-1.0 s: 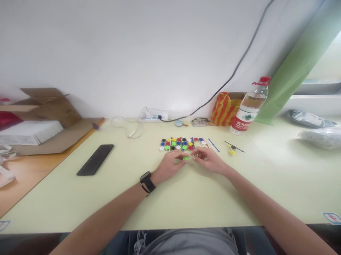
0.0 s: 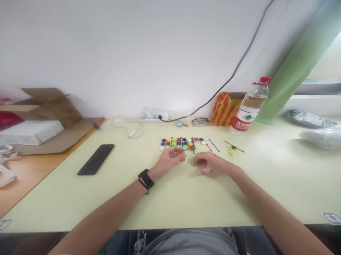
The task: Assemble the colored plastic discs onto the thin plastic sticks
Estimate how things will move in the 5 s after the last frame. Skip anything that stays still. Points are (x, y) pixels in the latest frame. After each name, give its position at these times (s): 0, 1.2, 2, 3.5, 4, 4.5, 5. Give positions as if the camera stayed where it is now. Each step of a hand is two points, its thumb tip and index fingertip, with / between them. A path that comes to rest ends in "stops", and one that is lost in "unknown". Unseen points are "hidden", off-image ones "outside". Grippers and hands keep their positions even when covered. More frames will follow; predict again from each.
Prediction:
right hand: (195, 171)/(201, 168) (190, 158)/(190, 153) (195, 151)/(200, 158) (189, 158)/(193, 157) (192, 158)/(191, 142) (191, 157)/(196, 158) (191, 158)/(188, 148)

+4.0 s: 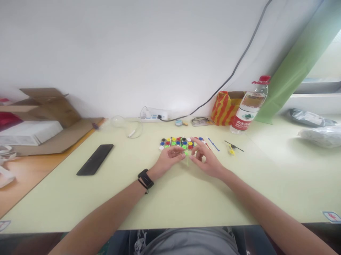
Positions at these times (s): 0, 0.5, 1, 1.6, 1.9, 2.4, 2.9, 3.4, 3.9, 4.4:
right hand: (191, 158)/(191, 141) (191, 156)/(196, 158) (190, 158)/(188, 148) (190, 157)/(195, 159) (190, 158)/(192, 157) (196, 149)/(203, 165) (189, 159)/(191, 157) (192, 159)/(193, 138) (191, 155)/(201, 161) (190, 158)/(190, 156)

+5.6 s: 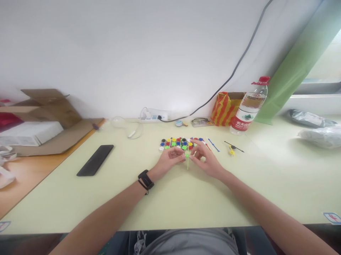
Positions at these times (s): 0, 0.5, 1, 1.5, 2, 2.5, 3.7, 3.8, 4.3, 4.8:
green plastic disc: (187, 154) (187, 155) (189, 156) (206, 150) (221, 145) (221, 146) (220, 146) (220, 147) hidden hidden
thin green plastic stick: (188, 157) (188, 157) (189, 153) (206, 148) (221, 145) (221, 145) (219, 145) hidden hidden hidden
left hand: (186, 157)/(185, 155) (186, 157)/(185, 155) (188, 158)/(187, 155) (189, 159)/(188, 157) (189, 160)/(188, 159) (189, 161)/(188, 159) (188, 161)/(188, 158) (185, 161)/(187, 159) (175, 169)/(178, 166) (177, 149)/(189, 159)
right hand: (191, 158)/(190, 143) (190, 159)/(195, 161) (189, 161)/(194, 164) (219, 143)/(222, 147) (228, 136)/(223, 130) (232, 135)/(226, 132) (226, 146)/(223, 144) (223, 145)/(218, 144) (210, 142)/(211, 148) (212, 146)/(213, 150)

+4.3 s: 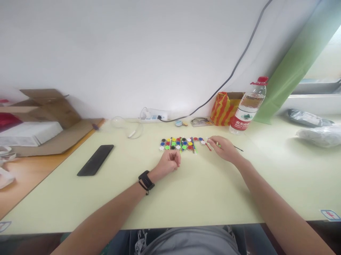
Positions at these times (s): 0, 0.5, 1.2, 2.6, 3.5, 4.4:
white plastic disc: (203, 142) (203, 142) (203, 142) (203, 147) (201, 154) (187, 157)
thin white plastic stick: hidden hidden hidden hidden (204, 150) (192, 149)
left hand: (176, 168)/(178, 165) (177, 148)/(189, 158) (181, 150)/(188, 161) (190, 158)/(189, 164) (190, 159)/(189, 158) (190, 161)/(189, 156)
right hand: (210, 142)/(210, 147) (212, 145)/(213, 149) (212, 147)/(211, 150) (206, 148)/(204, 149) (203, 156)/(203, 155) (194, 153)/(191, 152)

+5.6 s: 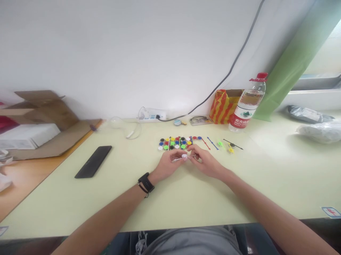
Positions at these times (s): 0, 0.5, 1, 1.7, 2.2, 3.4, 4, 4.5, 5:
thin white plastic stick: (181, 157) (182, 157) (185, 157) stops
right hand: (190, 158)/(188, 154) (192, 155)/(190, 151) (191, 156)/(189, 153) (194, 150)/(192, 147) (194, 150)/(201, 165) (188, 158)/(190, 153) (192, 157)/(190, 141) (189, 157)/(190, 156) (191, 156)/(189, 142)

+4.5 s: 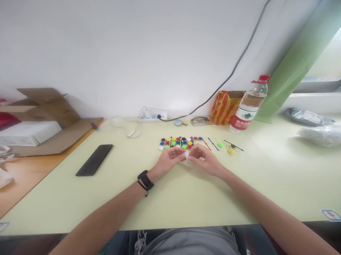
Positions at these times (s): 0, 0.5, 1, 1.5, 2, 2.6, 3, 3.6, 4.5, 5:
right hand: (189, 157)/(191, 156) (192, 156)/(190, 143) (189, 157)/(192, 157) (192, 155)/(193, 137) (194, 152)/(199, 158) (192, 155)/(191, 142) (191, 156)/(195, 160) (192, 158)/(189, 143) (189, 159)/(188, 156) (193, 154)/(193, 164)

